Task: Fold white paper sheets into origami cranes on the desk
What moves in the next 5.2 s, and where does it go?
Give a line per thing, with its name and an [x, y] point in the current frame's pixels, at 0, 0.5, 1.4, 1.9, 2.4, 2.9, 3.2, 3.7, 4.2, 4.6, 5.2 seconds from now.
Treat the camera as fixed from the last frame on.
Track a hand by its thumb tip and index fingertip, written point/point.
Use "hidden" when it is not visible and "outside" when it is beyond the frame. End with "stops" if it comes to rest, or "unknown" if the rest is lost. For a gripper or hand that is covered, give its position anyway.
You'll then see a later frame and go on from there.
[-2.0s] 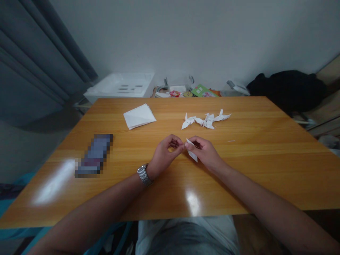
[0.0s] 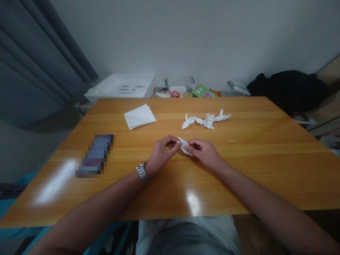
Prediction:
white origami crane: [184, 145] [185, 145] [185, 140] [186, 144] [185, 143] [185, 140] [185, 140] [185, 142] [190, 153] [203, 132] [221, 123]
left hand: [182, 143]/[180, 145] [183, 144]/[180, 145] [172, 137]/[177, 130] [181, 143]/[178, 144] [181, 142]/[180, 144] [178, 139]/[177, 142] [179, 140]/[177, 142] [179, 140]/[177, 142] [184, 147]/[184, 147] [177, 140]/[178, 141] [177, 141]/[176, 144]
right hand: [185, 147]/[185, 149] [185, 147]/[184, 147] [192, 140]/[190, 143] [191, 142]/[190, 141] [192, 141]/[192, 143] [193, 139]/[194, 141] [194, 138]/[195, 140] [194, 140]/[195, 141] [194, 152]/[193, 151] [207, 130]/[211, 131] [226, 124]/[228, 124]

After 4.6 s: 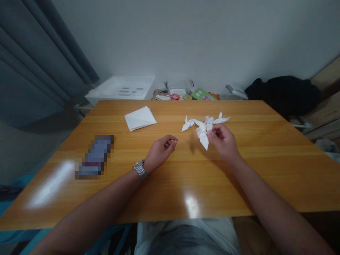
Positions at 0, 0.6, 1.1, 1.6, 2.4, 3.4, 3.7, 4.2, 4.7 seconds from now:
white origami crane: [202, 134] [220, 126] stops
white paper sheet: [141, 118] [141, 118] [141, 118] [141, 118] [141, 118] [141, 118] [141, 116] [139, 114] [142, 111]
left hand: [177, 142]/[178, 143] [177, 143]/[176, 146] [177, 144]/[176, 148] [177, 145]/[176, 149] [180, 149]/[180, 150] [153, 126]/[154, 125] [145, 127]/[143, 121] [142, 124]/[142, 124] [141, 117]/[140, 118]
right hand: [207, 132]/[211, 133] [225, 127]/[227, 127] [222, 127]/[225, 128] [212, 130]/[213, 128] [186, 150]/[190, 151] stops

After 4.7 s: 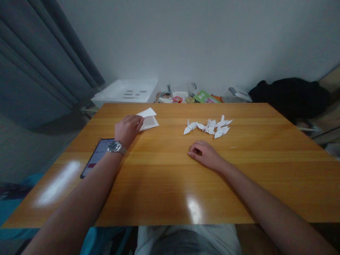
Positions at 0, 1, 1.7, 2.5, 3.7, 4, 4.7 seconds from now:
white paper sheet: [144, 114] [180, 150] [182, 151] stops
left hand: [144, 120]/[143, 121] [181, 165]/[185, 157] [182, 154]/[180, 141] [184, 158]/[182, 142] [181, 153]/[183, 148] [180, 150]/[180, 141] [180, 150]/[181, 147]
right hand: [188, 154]/[192, 155] [188, 154]/[185, 147] [184, 155]/[183, 140] unknown

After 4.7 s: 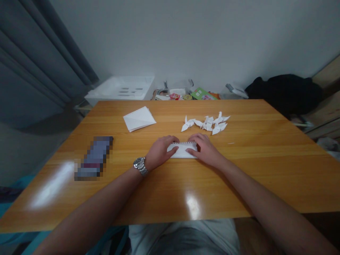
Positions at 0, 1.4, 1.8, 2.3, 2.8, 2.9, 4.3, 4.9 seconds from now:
white paper sheet: [182, 149] [184, 147] [184, 147] [184, 147] [184, 147] [184, 147] [184, 148] [187, 157]
left hand: [178, 148]/[179, 144] [177, 143]/[177, 139] [177, 142]/[176, 137] [177, 142]/[176, 140] [177, 142]/[178, 140] [177, 141]/[178, 140] [177, 142]/[178, 141] [183, 150]/[185, 149]
right hand: [188, 149]/[188, 144] [191, 143]/[191, 140] [192, 143]/[191, 141] [192, 143]/[191, 141] [192, 143]/[190, 140] [192, 143]/[190, 140] [191, 145]/[189, 141] [190, 149]/[187, 148]

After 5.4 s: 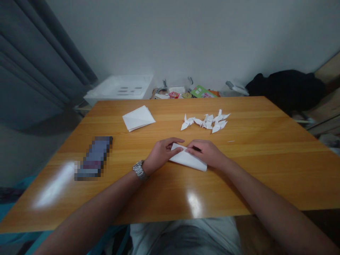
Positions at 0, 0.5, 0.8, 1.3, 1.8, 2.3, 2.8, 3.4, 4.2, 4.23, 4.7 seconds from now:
white paper sheet: [188, 157] [188, 147] [188, 146] [189, 147] [186, 152] [187, 153] [186, 153] [186, 150] [188, 149] stops
left hand: [182, 148]/[183, 142] [180, 142]/[180, 143] [178, 139]/[181, 141] [178, 139]/[182, 142] [175, 138]/[176, 143] [177, 138]/[178, 145] [175, 137]/[176, 143] [179, 141]/[180, 145] [183, 146]/[184, 149] stops
right hand: [187, 150]/[187, 153] [192, 139]/[191, 144] [192, 139]/[192, 143] [192, 139]/[193, 143] [188, 145]/[190, 151] [188, 144]/[192, 149] [188, 144]/[192, 150] [190, 142]/[193, 147] [191, 139]/[194, 145] stops

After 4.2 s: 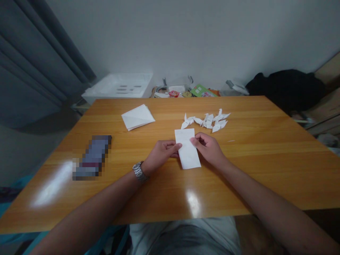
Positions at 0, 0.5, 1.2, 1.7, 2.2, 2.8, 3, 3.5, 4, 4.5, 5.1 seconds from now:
white paper sheet: [188, 148] [189, 147] [188, 145] [189, 142] [192, 139] [194, 137] [192, 139] [192, 151] [179, 137] stops
left hand: [182, 145]/[184, 148] [183, 145]/[184, 149] [184, 146]/[186, 152] [186, 150]/[184, 157] [187, 150]/[185, 158] [187, 151]/[185, 155] [187, 152]/[183, 159] [184, 164]/[189, 156] [182, 157]/[182, 142] [173, 154]/[176, 145] [172, 155]/[171, 147]
right hand: [191, 139]/[194, 144] [192, 139]/[194, 144] [193, 137]/[196, 142] [195, 135]/[198, 141] [199, 133]/[201, 139] [201, 131]/[203, 138] [199, 132]/[201, 138] [192, 141]/[191, 143] [186, 154]/[180, 143] [186, 156]/[181, 142] [197, 153]/[194, 141]

